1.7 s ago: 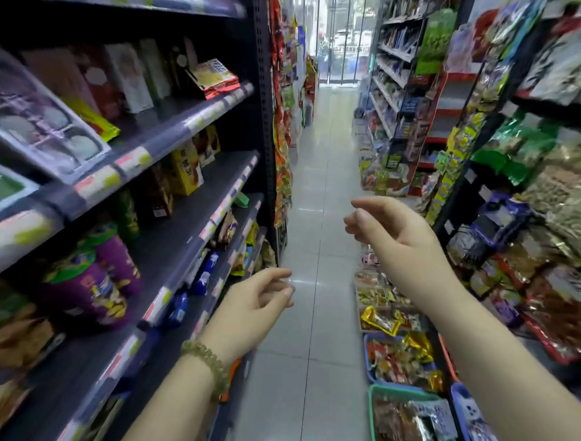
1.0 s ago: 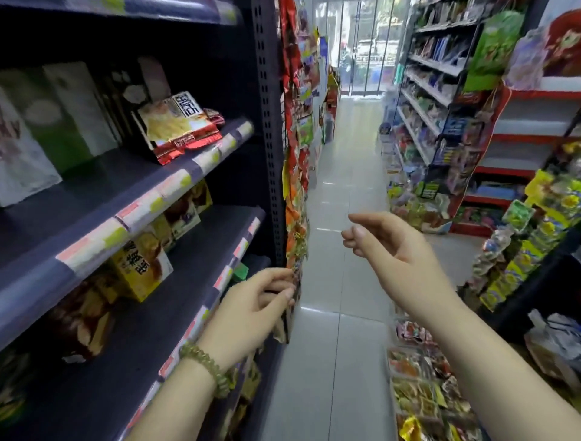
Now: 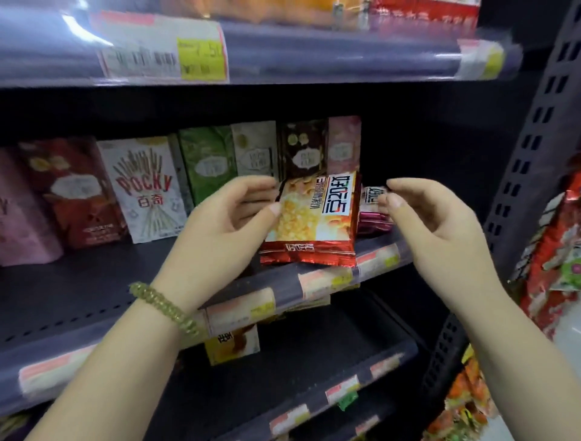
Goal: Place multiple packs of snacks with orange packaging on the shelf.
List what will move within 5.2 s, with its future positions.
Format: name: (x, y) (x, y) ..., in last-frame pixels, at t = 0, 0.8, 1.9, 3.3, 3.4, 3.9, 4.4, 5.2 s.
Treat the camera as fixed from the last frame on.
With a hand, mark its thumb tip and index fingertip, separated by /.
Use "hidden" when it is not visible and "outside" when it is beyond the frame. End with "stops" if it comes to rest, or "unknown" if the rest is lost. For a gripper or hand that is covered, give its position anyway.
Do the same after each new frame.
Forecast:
orange-red cracker packs: (311, 218) (317, 219) (253, 201) hidden hidden hidden hidden hidden
maroon-edged cracker packs: (374, 210) (369, 211) (343, 189) hidden hidden hidden hidden hidden
left hand: (279, 205)/(282, 178) (319, 203)/(278, 188) (219, 194)/(189, 166) unknown
right hand: (388, 199)/(383, 185) (362, 195)/(379, 184) (362, 184)/(364, 160) unknown

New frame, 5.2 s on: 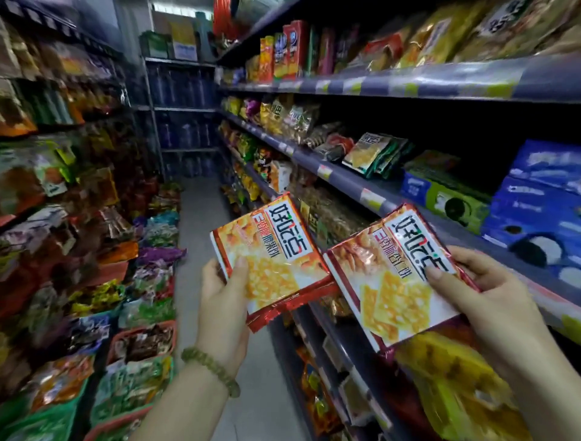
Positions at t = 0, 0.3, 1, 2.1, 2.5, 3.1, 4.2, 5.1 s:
orange-red cracker packs: (271, 259) (292, 218) (362, 200) hidden hidden (429, 210) (446, 220) (433, 213)
maroon-edged cracker packs: (398, 279) (366, 205) (366, 164) hidden hidden (384, 162) (392, 167) (396, 161)
left hand: (242, 258)/(241, 250) (267, 197)/(264, 193) (315, 162)/(317, 157) unknown
right hand: (426, 269)/(430, 252) (384, 197)/(390, 189) (375, 158)/(385, 154) unknown

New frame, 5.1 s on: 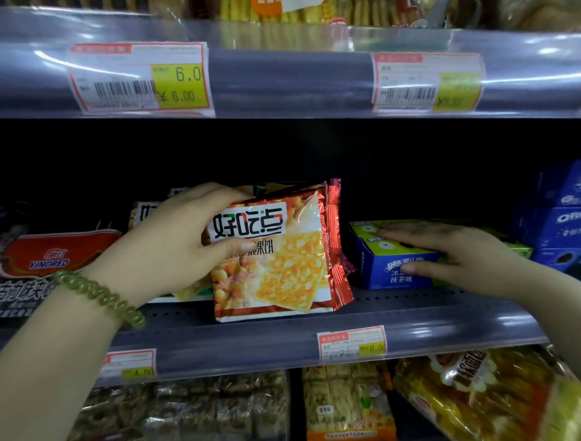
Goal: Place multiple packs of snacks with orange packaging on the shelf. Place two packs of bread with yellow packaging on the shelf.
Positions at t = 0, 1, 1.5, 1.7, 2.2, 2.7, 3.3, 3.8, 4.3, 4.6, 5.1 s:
orange-red cracker packs: (275, 255) (305, 253) (303, 252) (302, 251) (304, 256) (304, 255) (308, 254) (301, 250) stops
maroon-edged cracker packs: (340, 246) (338, 194) hidden hidden hidden hidden hidden hidden hidden hidden hidden
green and blue Oreo box: (436, 257) (451, 269) stops
left hand: (254, 244)/(255, 200) (297, 267)/(304, 178) (293, 202)/(290, 188) (293, 194)/(292, 189) (285, 200)/(291, 188) (287, 205)/(290, 193) (293, 245)/(300, 196) unknown
right hand: (414, 269)/(380, 227) (347, 280)/(352, 184) (330, 234)/(336, 187) (337, 228)/(334, 189) (334, 226)/(326, 186) (324, 229)/(325, 190) (319, 252)/(318, 208) unknown

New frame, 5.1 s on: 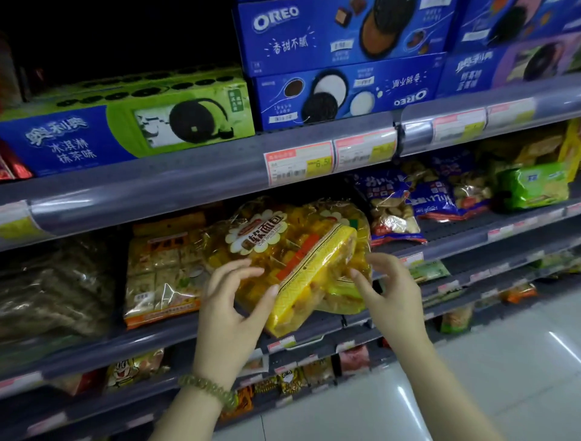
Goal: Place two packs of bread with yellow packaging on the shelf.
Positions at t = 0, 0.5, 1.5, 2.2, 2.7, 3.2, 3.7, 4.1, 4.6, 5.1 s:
yellow bread bag with yellow trim: (280, 264) (280, 266) (263, 270) (486, 335) outside outside outside outside outside outside
yellow bread bag with green trim: (343, 259) (343, 257) (406, 286) outside outside outside outside outside outside outside
left hand: (282, 288)/(271, 272) (278, 295)/(234, 265) (234, 327)/(185, 255) (473, 402)/(484, 317) outside outside outside outside outside outside
right hand: (351, 271)/(362, 255) (344, 274)/(364, 262) (406, 361)/(466, 312) outside outside outside outside outside outside outside

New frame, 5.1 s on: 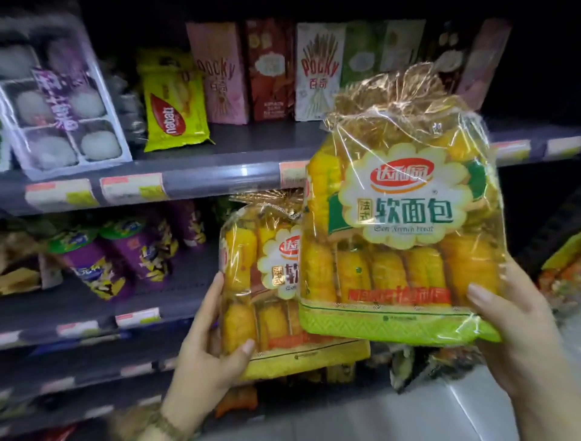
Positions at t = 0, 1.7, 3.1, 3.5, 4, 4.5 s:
yellow bread bag with yellow trim: (268, 291) outside outside outside outside outside
yellow bread bag with green trim: (401, 214) outside outside outside outside outside
right hand: (466, 290)/(458, 238) outside outside outside outside outside

